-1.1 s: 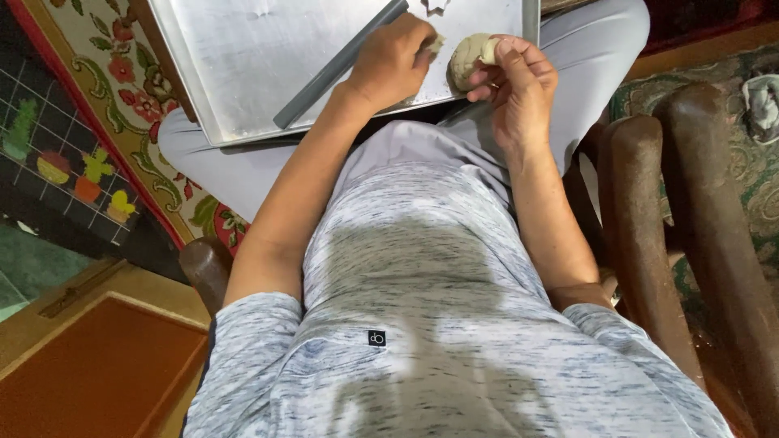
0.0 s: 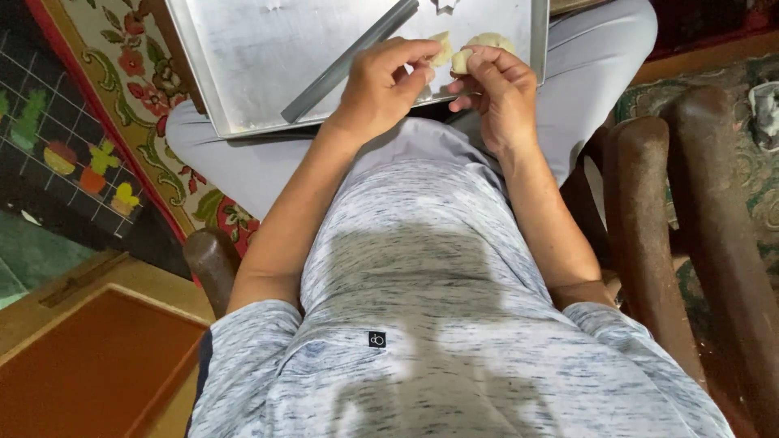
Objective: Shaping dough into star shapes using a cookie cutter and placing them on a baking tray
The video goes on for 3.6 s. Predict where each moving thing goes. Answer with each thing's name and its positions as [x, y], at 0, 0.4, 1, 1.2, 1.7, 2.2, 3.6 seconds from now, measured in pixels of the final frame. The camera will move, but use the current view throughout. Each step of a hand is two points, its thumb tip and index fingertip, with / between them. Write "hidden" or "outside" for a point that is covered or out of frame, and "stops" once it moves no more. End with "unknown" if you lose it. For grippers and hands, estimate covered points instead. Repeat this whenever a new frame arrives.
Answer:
rough small dough scrap: [441, 49] [417, 73] [425, 70] [428, 69] [419, 66] [413, 74] [409, 46]
smooth small dough piece: [461, 61] [461, 63] [466, 65] [464, 66] [467, 62] [464, 65] [438, 78]
left hand: [424, 73]/[434, 50] [395, 61]/[400, 56] [410, 80]/[409, 77] [419, 65]/[425, 47] [404, 67]/[408, 69] [395, 77]/[407, 66] [429, 77]/[426, 82]
right hand: [476, 60]/[466, 53] [478, 61]/[466, 53] [479, 61]/[469, 57] [479, 63]/[468, 59] [481, 61]/[470, 56] [477, 62]/[468, 58] [440, 93]/[432, 69]

